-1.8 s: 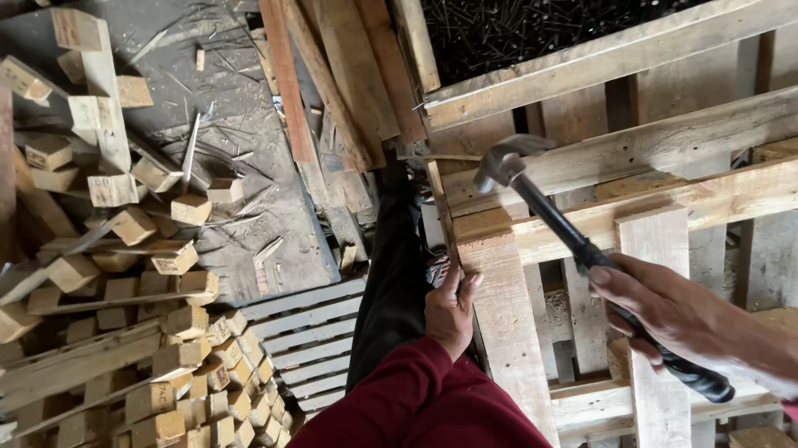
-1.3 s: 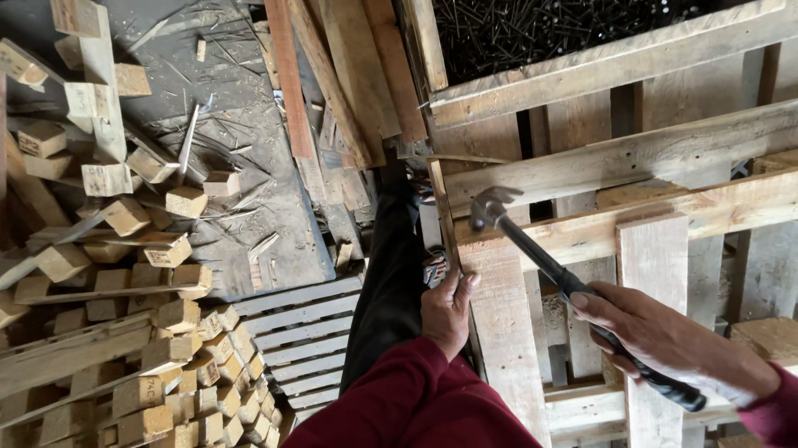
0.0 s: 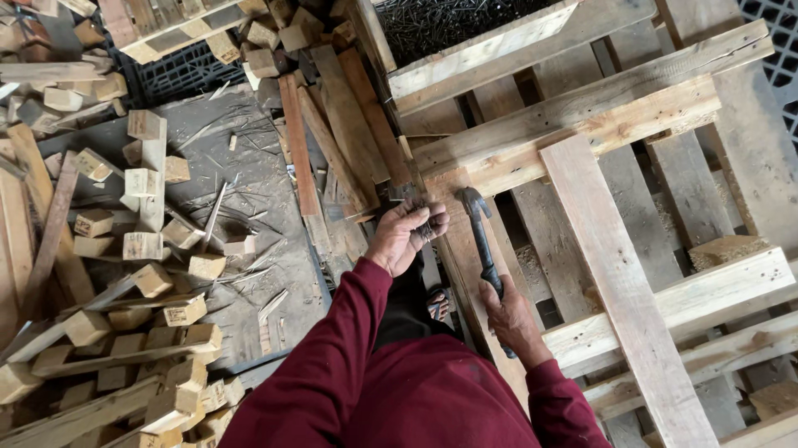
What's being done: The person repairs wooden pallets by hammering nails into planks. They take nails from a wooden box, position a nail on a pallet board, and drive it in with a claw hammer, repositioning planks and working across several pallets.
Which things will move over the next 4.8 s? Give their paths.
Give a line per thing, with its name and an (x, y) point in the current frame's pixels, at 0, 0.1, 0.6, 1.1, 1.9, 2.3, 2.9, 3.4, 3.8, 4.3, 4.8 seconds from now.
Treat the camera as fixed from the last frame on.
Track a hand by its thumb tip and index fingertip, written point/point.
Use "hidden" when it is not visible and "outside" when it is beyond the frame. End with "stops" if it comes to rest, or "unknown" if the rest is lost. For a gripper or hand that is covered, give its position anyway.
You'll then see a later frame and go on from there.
claw hammer with black grip: (486, 259) (488, 259) (492, 273) (486, 279) (494, 277) (503, 276) (528, 252) (523, 259) (517, 274) (513, 266) (521, 250)
left hand: (424, 208)/(431, 202) (427, 206)/(432, 203) (437, 205)/(434, 210) (441, 230)/(435, 228) (462, 187)/(460, 189) (465, 190)/(463, 185) (464, 195)/(465, 191) (465, 193)/(466, 189) (418, 190)/(425, 203) (437, 200)/(438, 206) (434, 203)/(434, 205)
right hand: (481, 282)/(487, 291) (484, 283)/(489, 291) (487, 297)/(492, 305) (484, 303)/(491, 314) (492, 299)/(493, 308) (501, 299)/(499, 311) (519, 281)/(517, 287) (520, 284)/(518, 298) (511, 299)/(511, 311) (510, 293)/(510, 302) (520, 279)/(517, 293)

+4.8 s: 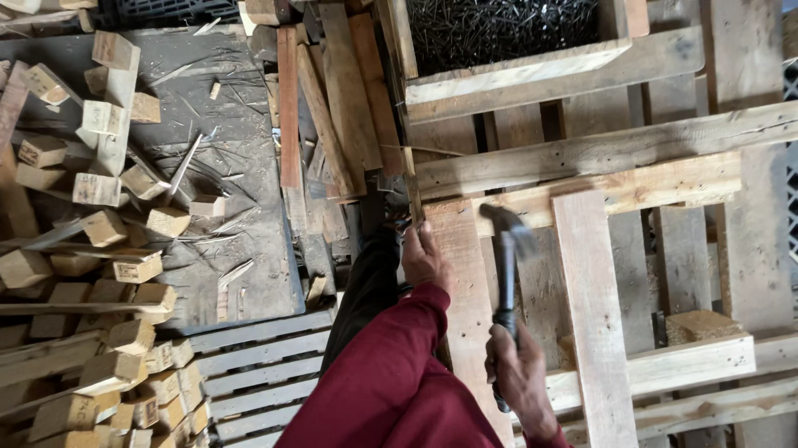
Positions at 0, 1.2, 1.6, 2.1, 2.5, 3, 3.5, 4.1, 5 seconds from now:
claw hammer with black grip: (505, 294) (728, 388) (533, 319) (442, 438) outside outside (361, 423) outside outside
left hand: (425, 222)/(425, 221) (423, 214)/(426, 223) (425, 209)/(423, 216) (468, 312)/(459, 316) (484, 387)/(473, 369) (515, 373)/(507, 355) (509, 377)/(499, 361) (509, 364)/(500, 343) (502, 380)/(490, 360)
right hand: (498, 326)/(491, 336) (678, 374)/(641, 339) (521, 362)/(512, 364) outside outside outside (334, 447)/(330, 447) outside outside

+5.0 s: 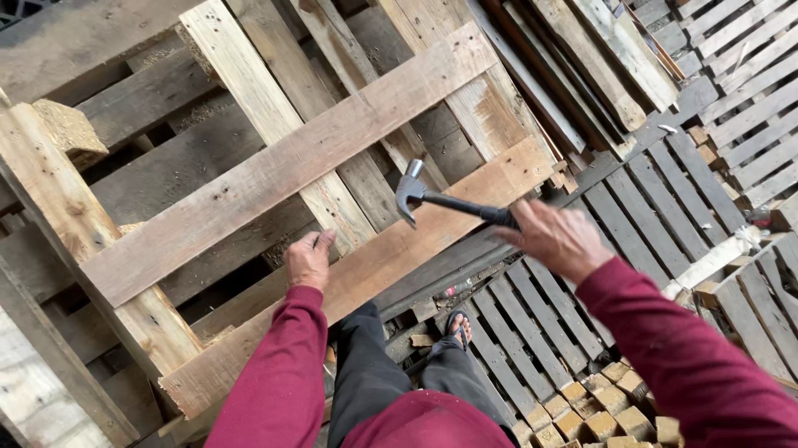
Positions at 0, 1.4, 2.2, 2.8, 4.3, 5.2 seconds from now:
claw hammer with black grip: (464, 207) (414, 314) (443, 268) (531, 188) (448, 304) (451, 305)
handful of dark nails: hidden (263, 250) (342, 283) (328, 254) hidden hidden
left hand: (334, 227)/(325, 239) (252, 223)/(265, 221) (330, 260)/(338, 264) (313, 229)/(326, 236) (400, 247)/(397, 242) (329, 217)/(325, 209)
right hand: (503, 232)/(533, 220) (436, 351)/(437, 360) (454, 291)/(454, 304) (533, 206)/(542, 222) (460, 329)/(465, 340) (475, 307)/(476, 325)

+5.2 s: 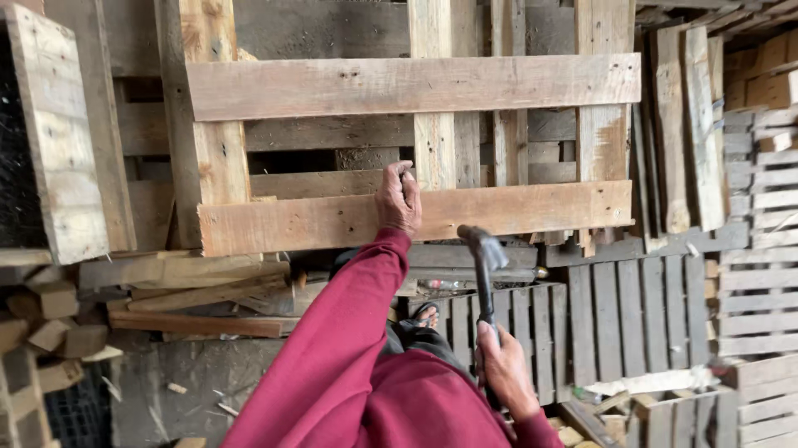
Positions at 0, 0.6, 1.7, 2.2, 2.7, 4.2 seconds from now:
claw hammer with black grip: (485, 301) (543, 281) (457, 219) (583, 159) (551, 159) (551, 159)
pale pinkish wooden plank: (421, 83) (421, 83) (406, 35) (383, 27) outside outside
left hand: (408, 170)/(407, 161) (402, 170)/(401, 160) (340, 45)/(352, 73) (292, 29)/(305, 50) outside/(252, 21) outside
right hand: (496, 315)/(488, 331) (523, 332)/(515, 344) (486, 237)/(504, 222) (592, 183)/(608, 178) (583, 26)/(582, 22) (585, 39)/(588, 27)

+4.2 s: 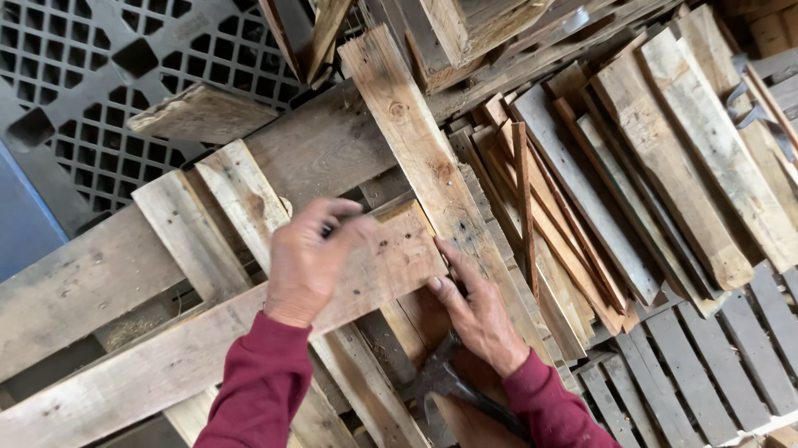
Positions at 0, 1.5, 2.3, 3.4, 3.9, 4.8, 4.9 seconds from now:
claw hammer with black grip: (474, 398) (493, 376) (566, 318) (495, 278) (495, 300) (495, 223) (468, 258)
pale pinkish wooden plank: (199, 346) (179, 351) (130, 351) stops
handful of dark nails: (330, 227) (327, 223) hidden hidden hidden (245, 275) (168, 366)
left hand: (361, 228)/(354, 215) (354, 248)/(358, 243) (414, 192)/(414, 181) (319, 158)/(315, 139) (316, 168)/(303, 142) (200, 241)/(218, 248) (123, 340)/(160, 345)
right hand: (435, 283)/(441, 238) (513, 419)/(526, 379) (535, 374)/(519, 356) (532, 290)/(524, 287) (510, 305)/(510, 332) (505, 236)/(492, 240) (457, 262)/(450, 263)

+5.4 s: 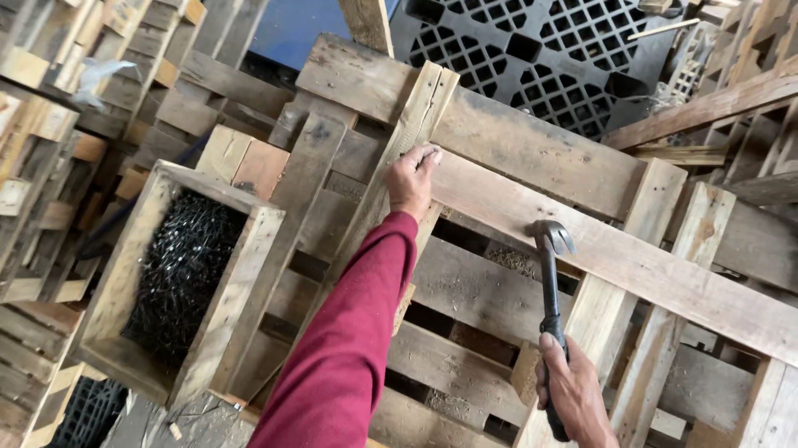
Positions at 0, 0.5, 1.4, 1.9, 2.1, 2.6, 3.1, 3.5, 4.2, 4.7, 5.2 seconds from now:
claw hammer with black grip: (551, 311) (532, 271) (549, 279) (549, 254) (545, 255) (538, 287) (482, 294) (487, 284) (514, 355) (486, 276) (494, 269)
pale pinkish wooden plank: (611, 255) (611, 255) (592, 249) (593, 254) (595, 255) (595, 256) (602, 255) (603, 253) (611, 260) (608, 260) (615, 257)
handful of dark nails: hidden hidden hidden (419, 168) (419, 168) (429, 156) (441, 156) (446, 158) (434, 160) hidden hidden
left hand: (439, 150)/(436, 145) (443, 175)/(442, 169) (430, 165)/(422, 145) (442, 163)/(444, 167) (442, 168)/(444, 171) (445, 167)/(442, 171) (460, 166)/(455, 167) (466, 166)/(454, 172) (457, 164)/(451, 175) (439, 157)/(437, 160) (396, 157)/(392, 168)
right hand: (547, 334)/(541, 358) (524, 308)/(515, 313) (538, 302)/(525, 316) (564, 272)/(541, 304) (554, 273)/(530, 308) (536, 327)/(531, 340) (488, 323)/(482, 335) (493, 313)/(489, 326) (505, 400)/(508, 387) (488, 303)/(484, 321) (495, 300)/(491, 312)

